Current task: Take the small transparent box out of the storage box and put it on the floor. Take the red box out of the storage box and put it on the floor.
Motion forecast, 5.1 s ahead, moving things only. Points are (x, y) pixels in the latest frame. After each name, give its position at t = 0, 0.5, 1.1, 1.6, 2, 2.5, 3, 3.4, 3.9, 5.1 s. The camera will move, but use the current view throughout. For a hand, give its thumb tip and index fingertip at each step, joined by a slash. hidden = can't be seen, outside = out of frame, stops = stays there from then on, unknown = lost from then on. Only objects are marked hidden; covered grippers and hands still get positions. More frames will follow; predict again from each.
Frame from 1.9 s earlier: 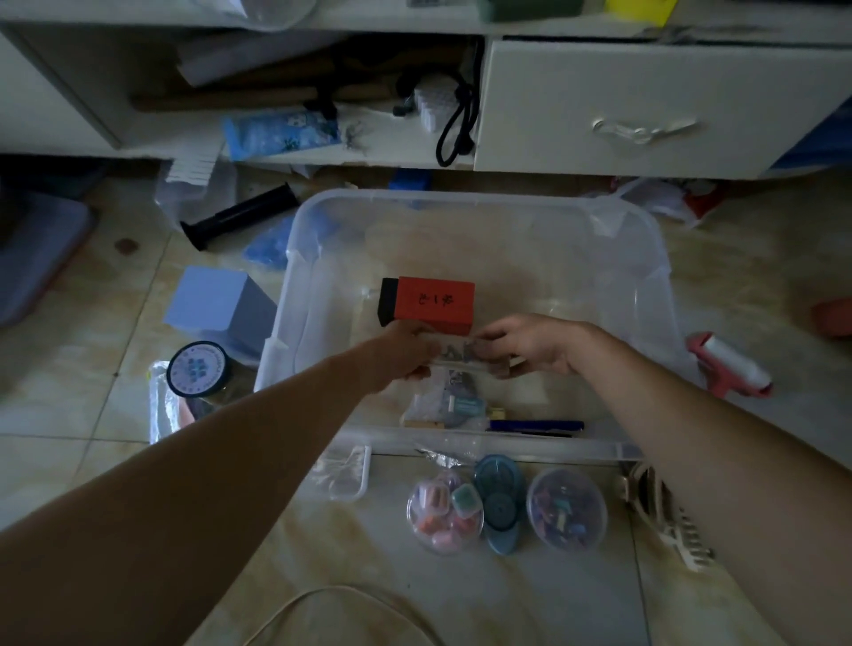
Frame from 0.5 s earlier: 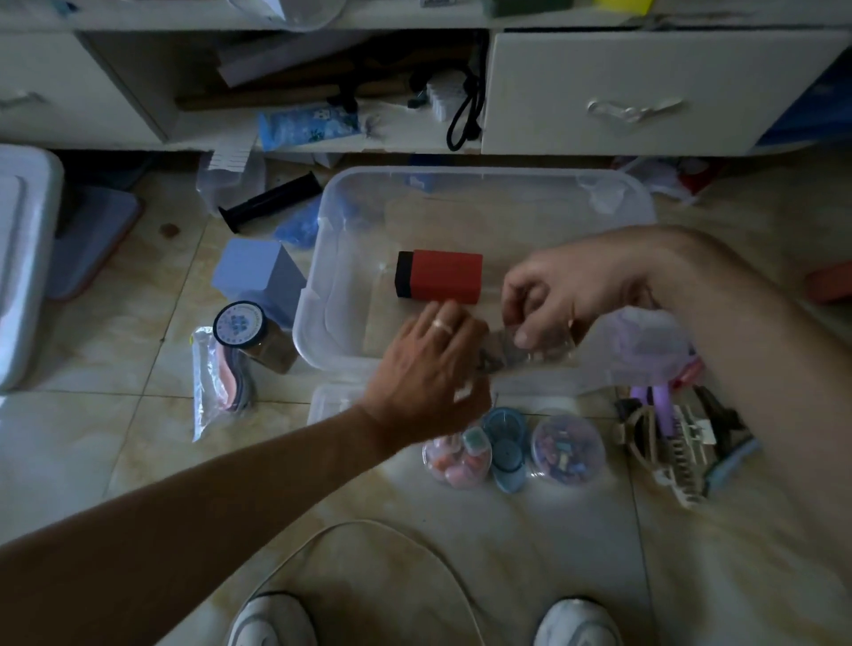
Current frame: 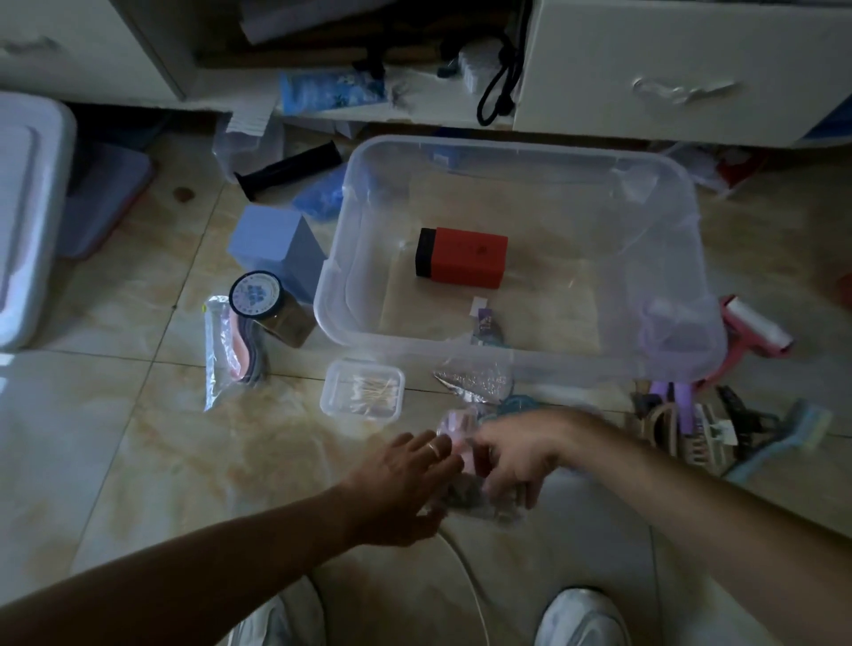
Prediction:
small transparent rectangular box: (473, 495) (418, 486) (431, 453) stops
red box with black end: (463, 257) (463, 257) (463, 257) (463, 257) (463, 257) (463, 257) (463, 257) (455, 257) (444, 228) (252, 207)
left hand: (447, 515)/(460, 465) (396, 485)/(421, 435) (391, 496)/(427, 435) (429, 480)/(435, 414) (444, 480)/(451, 406) (391, 454)/(408, 400) (388, 501)/(398, 428) (466, 355)/(469, 339) (401, 221)/(364, 181) (273, 205)/(227, 194)
right hand: (489, 494)/(480, 474) (409, 480)/(409, 481) (433, 478)/(435, 490) (453, 480)/(449, 473) (462, 413)/(470, 401) (447, 415)/(456, 386) (406, 226)/(403, 230) (467, 294)/(478, 228) (456, 278)/(465, 206) (253, 278)/(247, 265)

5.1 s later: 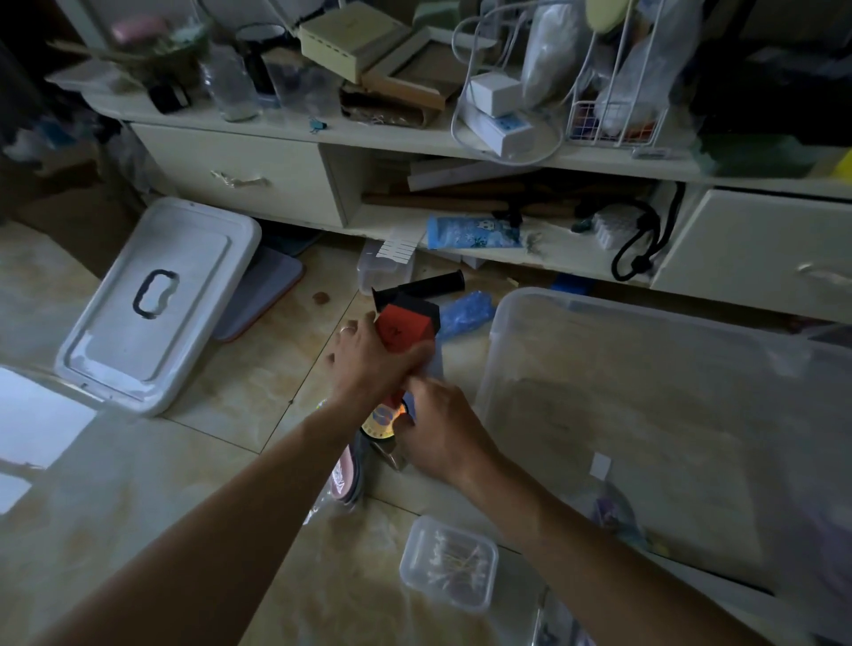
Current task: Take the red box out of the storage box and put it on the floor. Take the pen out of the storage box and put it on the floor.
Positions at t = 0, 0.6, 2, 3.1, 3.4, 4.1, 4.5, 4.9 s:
red box with black end: (405, 338) (418, 322) (393, 337) stops
tan eraser marked 2+6: hidden hidden hidden (562, 529) (562, 527) (609, 461) hidden hidden
light blue and white eraser: hidden hidden (617, 542) (610, 539) (608, 539) (638, 447) outside outside
left hand: (426, 341)/(383, 321) (434, 345)/(391, 302) (573, 533)/(569, 522) (569, 537)/(571, 539) (577, 533)/(576, 526) (612, 447)/(628, 461) (610, 617)/(615, 618) outside
right hand: (402, 414)/(397, 398) (465, 409)/(451, 408) (622, 527)/(622, 523) (630, 561)/(617, 554) (632, 549)/(609, 542) (646, 450)/(626, 442) outside outside/(604, 642)

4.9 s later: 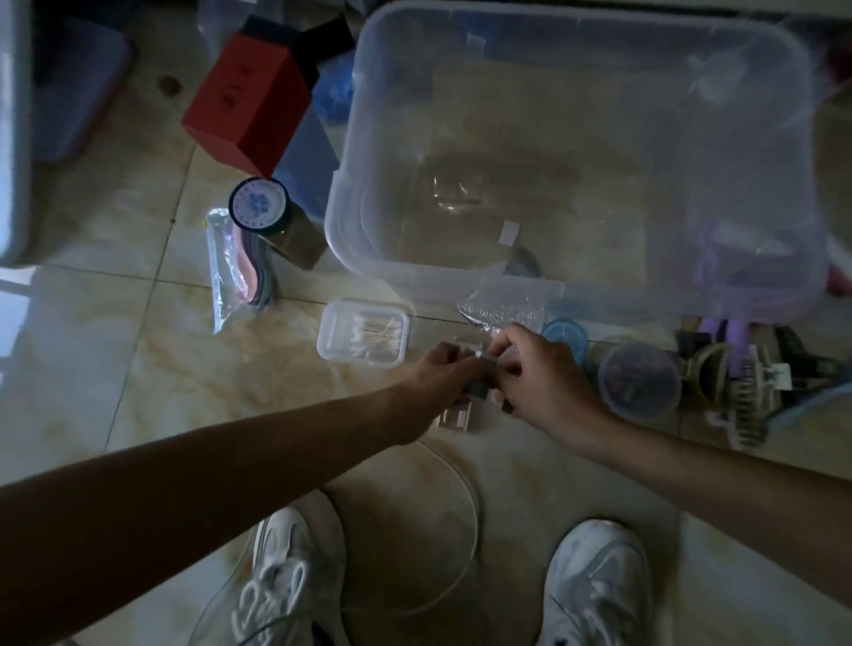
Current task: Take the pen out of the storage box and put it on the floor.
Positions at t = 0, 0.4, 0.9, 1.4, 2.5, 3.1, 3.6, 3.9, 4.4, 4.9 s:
blue and black pens: (596, 303) (596, 303) (596, 303) (596, 303) (596, 303) (601, 305) (606, 305) (605, 303) (558, 201) (511, 91)
light blue and white eraser: (485, 369) (472, 352) (472, 360) (472, 367) stops
flat grey packet: (522, 264) (522, 264) (522, 264) (522, 264) (531, 286) (527, 288) (529, 286) (531, 282) hidden hidden
left hand: (492, 362)/(484, 372) (467, 344)/(471, 351) (465, 364)/(449, 350) (562, 175)/(554, 182) (527, 272)/(521, 270) (523, 273)/(526, 270) (526, 269)/(526, 268) (526, 265)/(529, 267) (531, 172)/(549, 184) (471, 35)/(485, 49)
right hand: (491, 367)/(493, 359) (477, 344)/(482, 342) (484, 350)/(480, 342) (563, 157)/(539, 160) (576, 297)/(563, 298) (553, 308)/(561, 303) (544, 306)/(572, 309) (553, 309)/(574, 307) (534, 145)/(525, 163) outside/(495, 6)

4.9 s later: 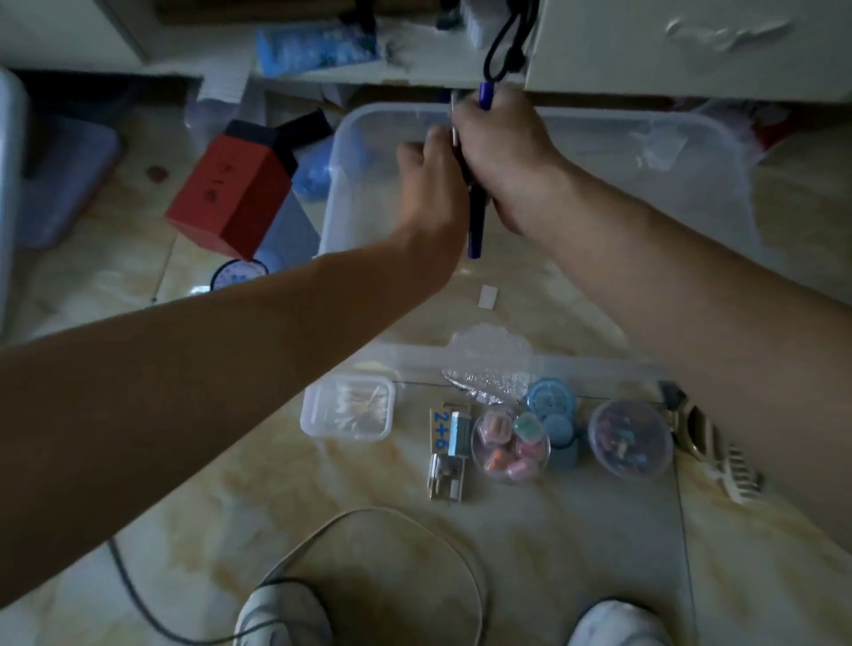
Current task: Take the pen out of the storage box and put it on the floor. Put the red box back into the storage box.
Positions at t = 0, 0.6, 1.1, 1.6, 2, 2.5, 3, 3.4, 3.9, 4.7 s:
red box with black end: (232, 192) (232, 192) (232, 192) (232, 192) (232, 192) (232, 192) (232, 192) (232, 192) (232, 192) (223, 143)
blue and black pens: (477, 180) (410, 456) (486, 578) (521, 534) (526, 504) (526, 495) (554, 488) (564, 509) hidden hidden
flat grey packet: hidden hidden hidden hidden hidden (523, 548) (537, 547) (559, 546) hidden hidden
left hand: (435, 136)/(450, 145) (390, 435)/(401, 438) (497, 540)/(482, 548) (516, 517)/(514, 498) (482, 517)/(487, 477) (501, 523)/(502, 492) (544, 544)/(549, 504) (585, 326)/(588, 275) (543, 331)/(510, 350) (251, 185)/(182, 162)
right hand: (460, 90)/(456, 110) (388, 401)/(386, 396) (481, 503)/(485, 511) (527, 501)/(530, 498) (541, 487)/(548, 484) (535, 479)/(546, 485) (554, 498)/(562, 495) (582, 268)/(580, 270) (539, 275)/(539, 324) (459, 190)/(468, 238)

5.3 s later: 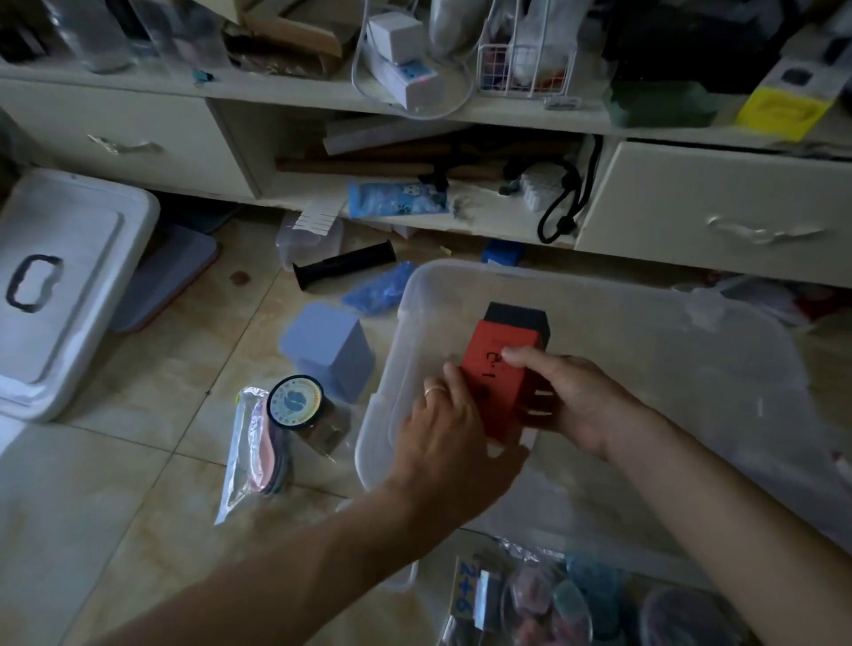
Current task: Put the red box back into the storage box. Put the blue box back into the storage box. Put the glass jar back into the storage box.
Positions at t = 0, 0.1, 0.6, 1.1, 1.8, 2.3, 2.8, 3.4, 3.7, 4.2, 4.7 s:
red box with black end: (503, 369) (495, 387) (444, 382) (445, 387) (425, 344) stops
light blue box: (328, 349) (328, 349) (328, 349) (328, 349) (318, 214) (519, 362) (506, 390) (489, 381) (490, 383) (485, 375) (485, 375)
glass jar with black patterned lid: (307, 412) (307, 412) (307, 412) (307, 412) (307, 412) (307, 412) (307, 412) (307, 412) (307, 412) (299, 352) (463, 401)
left hand: (530, 439)/(455, 362) (517, 449)/(470, 412) (502, 432)/(479, 416) (346, 292)/(333, 269) (361, 217)/(281, 139) (558, 339)/(476, 249) (479, 456)/(466, 396) (436, 354)/(451, 337) (275, 363)/(297, 323) (325, 358)/(273, 323) (469, 356)/(445, 394)
right hand: (501, 354)/(497, 364) (493, 366)/(498, 376) (443, 373)/(453, 391) (457, 367)/(468, 399) (400, 316)/(416, 253) (509, 367)/(532, 359) (509, 389)/(514, 396) (491, 378)/(498, 404) (511, 352)/(532, 367) (470, 336)/(472, 324) (491, 428)/(463, 385)

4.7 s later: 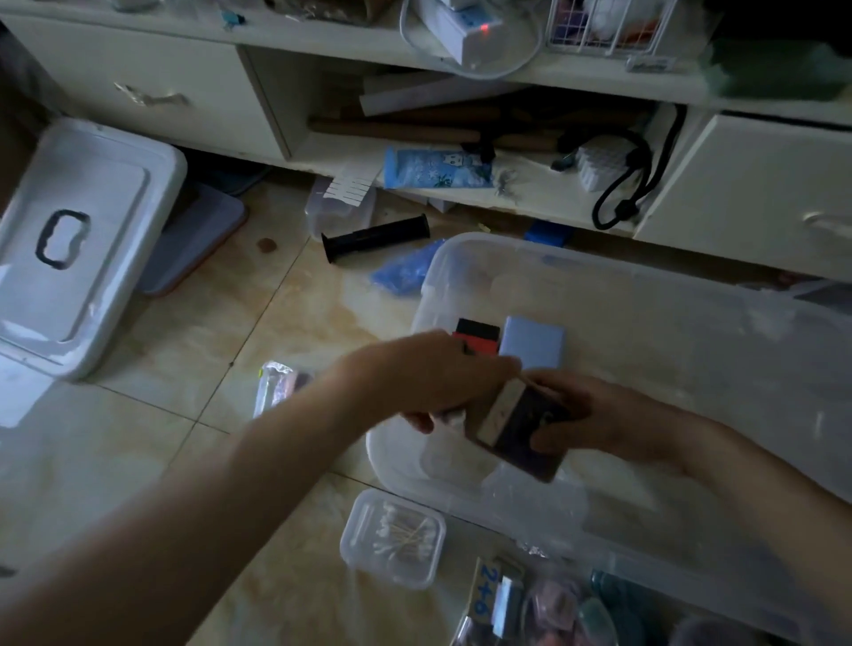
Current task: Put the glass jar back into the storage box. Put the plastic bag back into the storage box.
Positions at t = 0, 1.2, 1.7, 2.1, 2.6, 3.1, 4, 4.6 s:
glass jar with black patterned lid: (516, 424) (496, 461) (472, 460) (472, 460) (472, 460) (472, 460) hidden hidden
plastic bag of pastel items: (278, 388) (278, 388) (277, 403) (262, 353) (507, 330) (464, 360) (472, 371) (529, 451)
left hand: (517, 362)/(485, 399) (463, 390)/(458, 396) (333, 410)/(300, 385) (294, 372)/(257, 344) (528, 392)/(495, 320) (498, 443)/(475, 364) (534, 431)/(523, 383) outside/(560, 538)
right hand: (533, 441)/(503, 388) (522, 464)/(521, 463) (523, 407)/(523, 424) (521, 398)/(520, 412) (489, 324)/(489, 355) (481, 364)/(471, 354) (529, 409)/(518, 399) (559, 591)/(548, 527)

